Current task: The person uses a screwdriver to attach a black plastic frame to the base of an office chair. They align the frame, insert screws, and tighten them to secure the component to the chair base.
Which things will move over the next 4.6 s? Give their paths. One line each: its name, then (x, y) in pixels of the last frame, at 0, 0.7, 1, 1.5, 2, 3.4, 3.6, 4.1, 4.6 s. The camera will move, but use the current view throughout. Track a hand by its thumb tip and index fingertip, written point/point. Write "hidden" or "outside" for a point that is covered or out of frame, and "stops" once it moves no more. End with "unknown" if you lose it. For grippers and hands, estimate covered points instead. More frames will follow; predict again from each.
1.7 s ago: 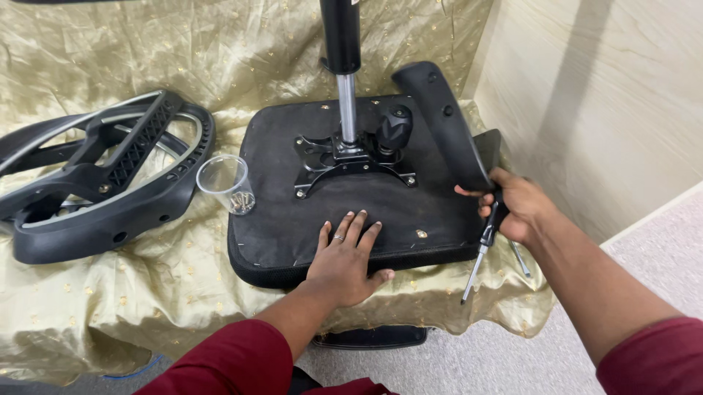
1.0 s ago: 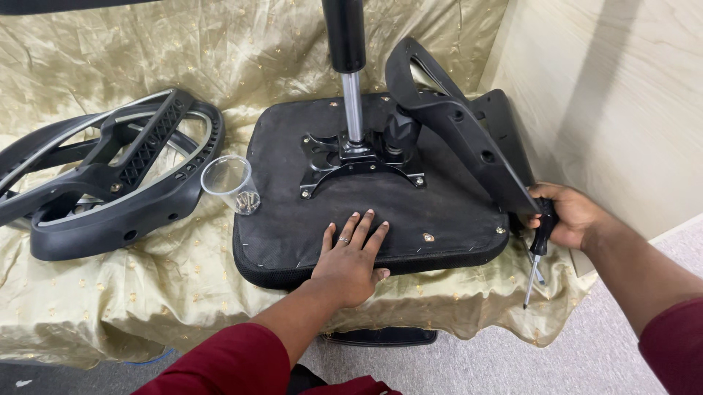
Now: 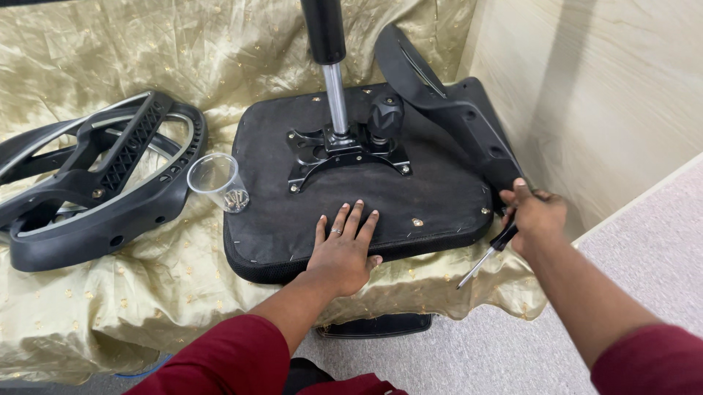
black curved plastic backrest bracket: (467, 121) (448, 105) stops
black-handled screwdriver: (500, 241) (424, 242) (331, 236) (261, 230) (234, 247) (337, 263) (342, 270) (316, 301) (283, 324)
black plastic loop armrest frame: (88, 154) (88, 154) (88, 154) (84, 165) (104, 164) (124, 150) (140, 142) (118, 185) (61, 185)
left hand: (381, 258)/(374, 211) (316, 216)/(319, 207) (168, 199)/(167, 196) (127, 188)/(103, 172) (146, 196)/(119, 182) (183, 162)/(149, 164) (177, 155)/(137, 165) (84, 159)/(87, 188) outside
right hand: (517, 179)/(527, 190) (389, 186)/(393, 181) (277, 189)/(282, 187) (212, 181)/(220, 184) (197, 190)/(207, 192) (283, 203)/(284, 206) (288, 211)/(288, 211) (241, 257)/(247, 251) (190, 278)/(205, 271)

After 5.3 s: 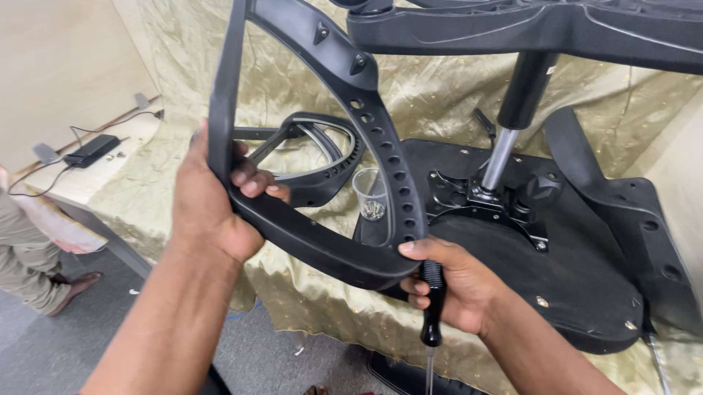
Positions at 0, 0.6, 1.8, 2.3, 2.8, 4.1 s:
black-handled screwdriver: (432, 327) (513, 335) hidden hidden hidden (454, 321)
black plastic loop armrest frame: (313, 154) (418, 186) (399, 206) (394, 203) (413, 204) (379, 195)
clear plastic cup: (370, 193) (370, 193) (370, 193) (382, 176) (534, 223) (512, 219)
bunch of metal screws: (373, 211) (373, 211) (373, 211) (382, 198) (520, 243) (493, 232)
left hand: (196, 121)/(232, 150) (321, 186)/(365, 212) (355, 242)/(359, 244) (365, 245)/(365, 244) (366, 244)/(369, 237) (337, 224)/(334, 223)
right hand: (408, 249)/(407, 252) (506, 268)/(504, 266) (451, 249)/(467, 203) (400, 197)/(407, 196) (560, 253)/(579, 252) (432, 261)/(454, 265)

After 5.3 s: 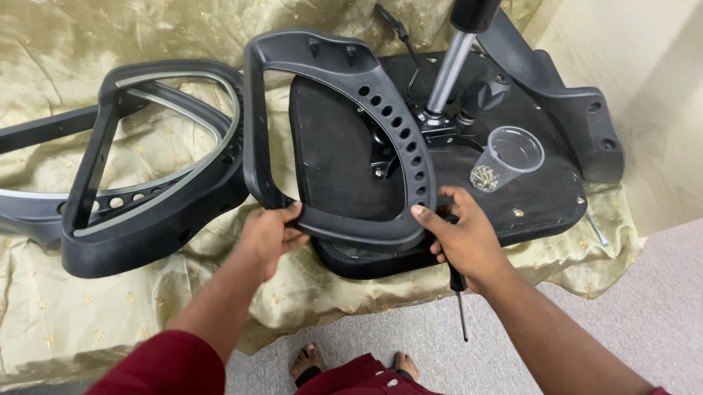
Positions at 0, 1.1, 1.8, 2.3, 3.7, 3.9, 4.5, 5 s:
black-handled screwdriver: (457, 280) (479, 263) (548, 176) (638, 207) stops
black plastic loop armrest frame: (335, 140) (331, 143) (322, 145) stops
clear plastic cup: (507, 158) (507, 158) (499, 150) (525, 161) (520, 158) (528, 158) (496, 138) (435, 160)
bunch of metal screws: (484, 178) (484, 178) (487, 171) (511, 166) (533, 167) (545, 171) (495, 171) (513, 179)
left hand: (296, 205)/(295, 211) (275, 213)/(273, 210) (475, 184)/(450, 127) (486, 181)/(506, 136) (469, 177)/(509, 119) (488, 171)/(522, 113) (472, 173)/(457, 130) (447, 196)/(409, 158)
right hand: (415, 209)/(434, 195) (500, 217)/(510, 205) (512, 178)/(530, 165) (530, 144)/(514, 139) (484, 152)/(473, 142) (479, 151)/(468, 140) (494, 154)/(486, 149) (518, 163)/(496, 149)

